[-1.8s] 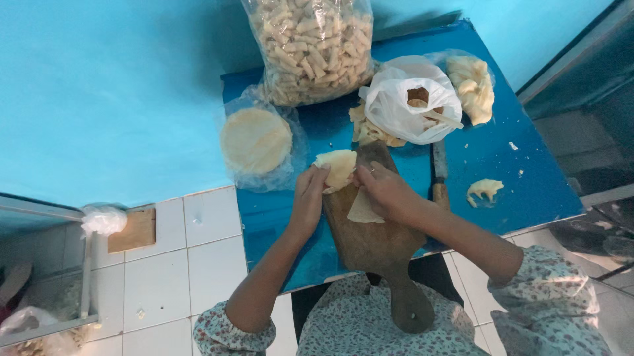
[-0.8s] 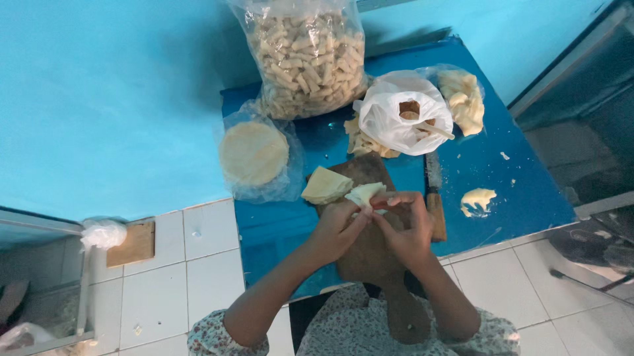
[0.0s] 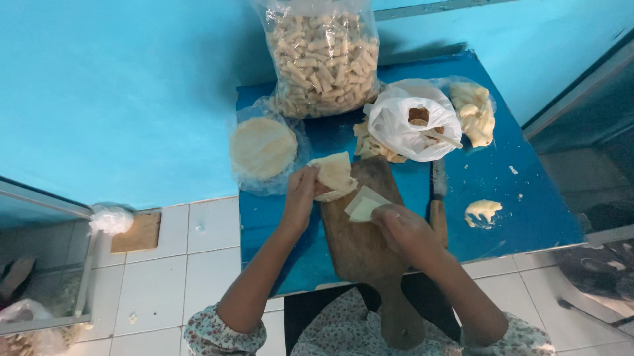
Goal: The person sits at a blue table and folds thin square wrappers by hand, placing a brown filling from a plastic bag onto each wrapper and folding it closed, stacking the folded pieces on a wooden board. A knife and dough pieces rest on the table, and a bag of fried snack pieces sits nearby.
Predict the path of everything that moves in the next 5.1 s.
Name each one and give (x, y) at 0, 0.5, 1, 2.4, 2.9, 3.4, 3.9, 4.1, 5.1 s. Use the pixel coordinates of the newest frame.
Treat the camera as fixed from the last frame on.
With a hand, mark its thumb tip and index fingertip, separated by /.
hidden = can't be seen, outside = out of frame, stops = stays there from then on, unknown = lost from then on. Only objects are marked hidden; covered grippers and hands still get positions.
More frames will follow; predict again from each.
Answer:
stack of wedge-shaped wrappers: (335, 175) (338, 176) (337, 188) stops
thin wedge-shaped wrapper: hidden hidden (368, 198) (366, 224) stops
thin wedge-shaped wrapper: hidden hidden hidden (341, 171) (379, 220) (365, 237) (369, 234) (372, 232) (369, 237)
left hand: (317, 164)/(327, 174) (324, 167)/(330, 184) (365, 205)/(366, 217) (341, 179)/(347, 174) (370, 219)/(363, 208) (361, 244)/(351, 223) (364, 251)/(359, 233) (366, 253)/(365, 238) (334, 178)/(330, 176)
right hand: (384, 222)/(383, 212) (375, 228)/(380, 217) (368, 210)/(388, 195) (386, 237)/(388, 221) (392, 218)/(406, 195) (373, 229)/(384, 210) (383, 227)/(389, 205) (385, 231)/(393, 203) (357, 197)/(348, 180)

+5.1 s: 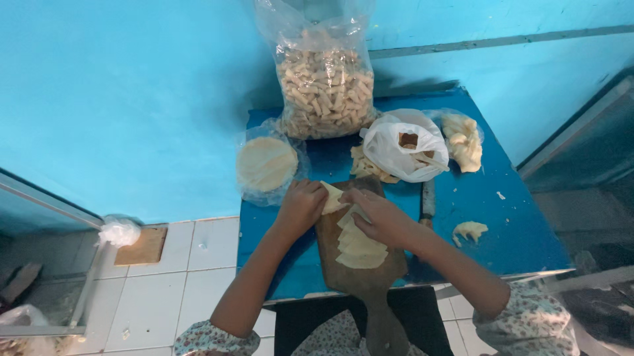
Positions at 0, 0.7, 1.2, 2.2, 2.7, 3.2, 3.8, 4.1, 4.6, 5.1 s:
thin wedge-shaped wrapper: (331, 192) (303, 174) (342, 201) (362, 266) stops
thin wedge-shaped wrapper: hidden hidden hidden hidden (331, 190) (315, 182) (365, 211) (370, 224) (375, 287) (368, 281)
left hand: (332, 198)/(328, 195) (300, 161)/(299, 161) (349, 213)/(341, 189) (331, 227)/(331, 210) (333, 207)/(331, 202) (311, 175)/(309, 176) (352, 218)/(350, 208) (359, 239)/(356, 231) (358, 278)/(356, 245) (355, 283)/(352, 254)
right hand: (353, 217)/(344, 199) (348, 206)/(343, 193) (356, 205)/(362, 183) (374, 243)/(375, 215) (351, 212)/(345, 199) (348, 212)/(342, 198) (357, 190)/(348, 192) (368, 223)/(360, 215) (374, 281)/(367, 249) (379, 277)/(386, 251)

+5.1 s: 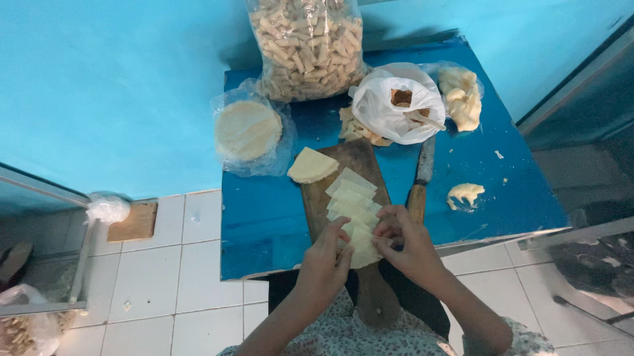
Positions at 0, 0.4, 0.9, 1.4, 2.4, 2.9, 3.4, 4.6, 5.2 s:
left hand: (350, 249)/(346, 221) (343, 247)/(337, 224) (325, 239)/(317, 225) (338, 258)/(333, 244) (366, 277)/(357, 257) (370, 274)/(351, 238) (367, 271)/(350, 239) (358, 239)/(344, 210) (355, 225)/(341, 196)
right hand: (374, 241)/(381, 216) (381, 242)/(382, 222) (480, 217)/(460, 198) (454, 231)/(440, 221) (386, 242)/(360, 231) (385, 235)/(361, 216) (390, 237)/(364, 220) (384, 222)/(352, 195) (377, 209)/(349, 184)

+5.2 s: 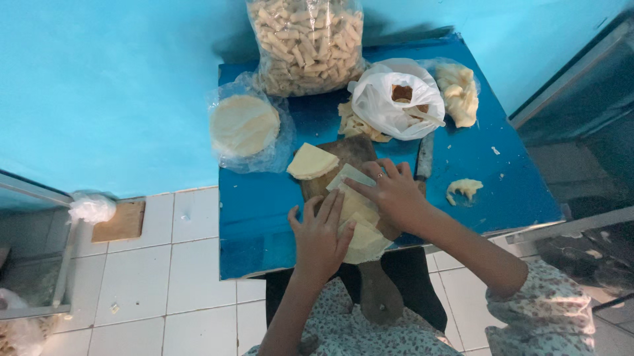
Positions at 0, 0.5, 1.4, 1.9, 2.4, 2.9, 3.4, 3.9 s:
small plastic spoon: (425, 116) (425, 116) (425, 116) (425, 116) (420, 116) (412, 113) (430, 107) (433, 109)
left hand: (353, 222)/(339, 193) (349, 216)/(338, 193) (349, 217)/(338, 194) (348, 216)/(338, 194) (343, 216)/(335, 193) (343, 216)/(334, 192) (328, 239)/(319, 221) (336, 255)/(320, 245)
right hand: (374, 205)/(346, 180) (384, 189)/(356, 177) (381, 188)/(347, 165) (378, 182)/(349, 164) (425, 117)/(438, 104) (415, 106)/(414, 86) (447, 96)/(455, 79) (460, 95)/(472, 79)

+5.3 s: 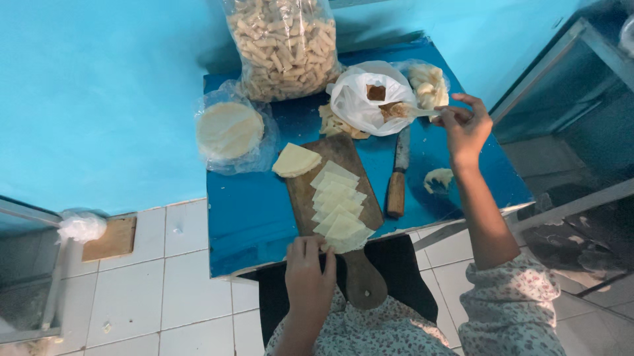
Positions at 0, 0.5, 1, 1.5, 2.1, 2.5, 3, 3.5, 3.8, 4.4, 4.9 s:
small plastic spoon: (414, 112) (370, 227) (365, 235) (367, 236) (416, 112) (395, 109) stops
left hand: (330, 251)/(322, 243) (327, 244)/(317, 228) (332, 259)/(322, 229) (331, 258)/(323, 234) (339, 254)/(336, 236) (343, 252)/(344, 239) (348, 254)/(351, 237) (346, 253)/(346, 233) (348, 263)/(345, 239) (345, 250)/(342, 237) (341, 255)/(344, 247)
right hand: (443, 102)/(455, 87) (401, 220)/(402, 200) (400, 236)/(408, 218) (404, 237)/(413, 223) (438, 113)/(449, 86) (389, 243)/(400, 219) (375, 248)/(394, 232) (360, 260)/(361, 244) (363, 265)/(365, 245) (358, 257)/(357, 239) (359, 249)/(355, 232)

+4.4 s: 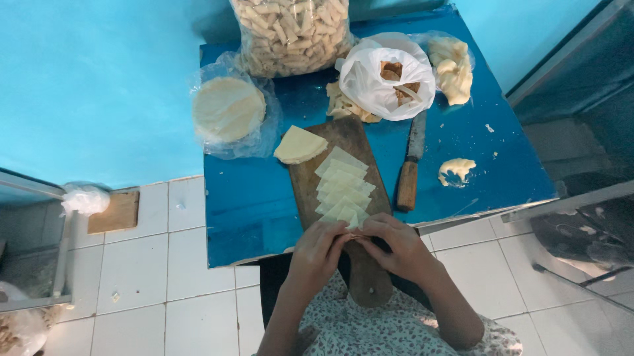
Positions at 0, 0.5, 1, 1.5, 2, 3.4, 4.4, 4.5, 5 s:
thin wedge-shaped wrapper: (354, 230) (351, 230) (349, 232) (351, 230) (349, 226) (340, 210) hidden hidden hidden
left hand: (347, 237)/(344, 225) (342, 243)/(346, 234) (343, 235)/(341, 229) (348, 242)/(348, 233) (344, 230)/(343, 228) (333, 224)/(329, 206) (357, 236)/(351, 217) (358, 238)/(352, 220) (360, 230)/(359, 225)
right hand: (360, 245)/(360, 228) (361, 237)/(358, 220) (359, 243)/(360, 226) (359, 245)/(360, 224) (360, 230)/(359, 210) (355, 218)/(351, 202) unknown

